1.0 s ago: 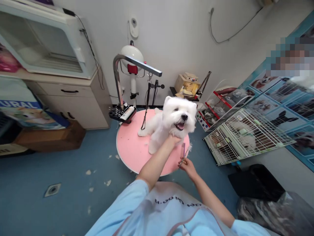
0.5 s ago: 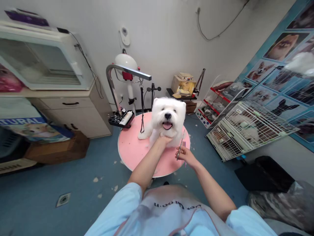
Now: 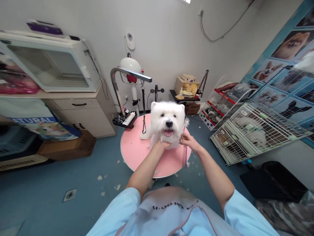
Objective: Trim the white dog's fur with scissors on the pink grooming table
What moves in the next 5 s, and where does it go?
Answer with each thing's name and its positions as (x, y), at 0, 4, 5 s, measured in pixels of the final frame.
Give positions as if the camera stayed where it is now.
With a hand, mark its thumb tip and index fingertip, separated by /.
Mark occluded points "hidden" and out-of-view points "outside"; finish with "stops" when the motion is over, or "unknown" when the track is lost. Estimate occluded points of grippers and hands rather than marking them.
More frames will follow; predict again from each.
metal grooming scissors: (183, 134) hidden (171, 145)
fluffy white dog: (166, 125) (170, 135) (162, 139)
left hand: (167, 127)/(172, 126) (172, 134)/(170, 133) (158, 162)/(156, 157)

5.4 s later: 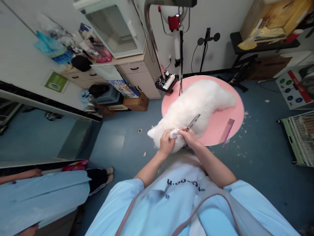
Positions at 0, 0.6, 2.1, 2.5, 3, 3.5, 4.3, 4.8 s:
metal grooming scissors: (192, 123) (187, 137) (171, 147) (170, 146) (164, 141) (162, 136) (164, 137) (164, 139)
fluffy white dog: (190, 111) (180, 123) (174, 121) (167, 123) (164, 121) (161, 119) (163, 122) (162, 122)
left hand: (174, 136)/(175, 134) (168, 141)/(165, 145) (161, 136)/(161, 139) (158, 136)/(158, 139) (150, 133)/(152, 135) (149, 128)/(149, 131) (152, 129)/(150, 132) (153, 132)/(150, 135)
right hand: (178, 132)/(181, 135) (178, 143)/(180, 146) (171, 161)/(170, 157) (170, 159)/(171, 153) (164, 155)/(164, 149) (161, 149)/(162, 144) (164, 151)/(165, 145) (164, 152)/(166, 145)

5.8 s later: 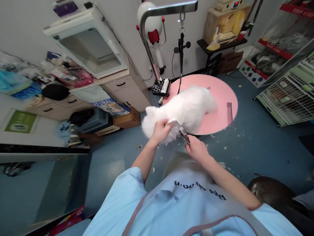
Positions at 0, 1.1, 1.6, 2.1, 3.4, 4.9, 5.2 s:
metal grooming scissors: (183, 132) (181, 122) (182, 122) (181, 122) (183, 122) (186, 112) (183, 114)
fluffy white dog: (181, 112) (174, 108) (174, 109) (174, 107) (174, 108) (175, 112) (175, 112)
left hand: (173, 124)/(172, 127) (170, 111)/(169, 114) (171, 110)/(169, 114) (170, 110)/(169, 113) (171, 110)/(170, 113) (167, 117)/(169, 117) (171, 125)/(168, 130)
right hand: (189, 144)/(187, 139) (184, 135)/(180, 131) (186, 136)/(182, 132) (187, 136)/(184, 133) (189, 136)/(186, 134) (171, 119)/(176, 122) (170, 122)/(175, 125)

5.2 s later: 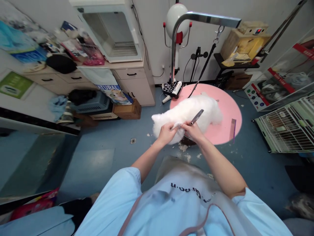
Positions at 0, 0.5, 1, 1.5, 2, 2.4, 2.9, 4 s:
metal grooming scissors: (195, 119) (192, 139) (193, 149) (203, 151) (204, 148) (206, 145) (211, 150) (212, 147)
fluffy white dog: (186, 116) (189, 118) (194, 118) (197, 121) (198, 120) (199, 119) (201, 119) (201, 119)
left hand: (179, 127)/(175, 131) (181, 130)/(179, 133) (187, 135)/(183, 139) (196, 139)/(196, 141) (200, 139)/(198, 141) (201, 139)/(199, 140) (204, 139)/(204, 140) (207, 137)/(206, 138)
right hand: (180, 125)/(184, 128) (189, 154)/(189, 150) (194, 163)/(193, 161) (210, 167)/(208, 164) (213, 164)/(210, 159) (217, 161)/(214, 157) (220, 168)/(218, 163) (219, 163)/(217, 155)

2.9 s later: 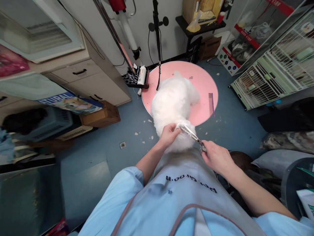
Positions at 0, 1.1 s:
right hand: (204, 150)/(201, 145) (203, 145)/(200, 138)

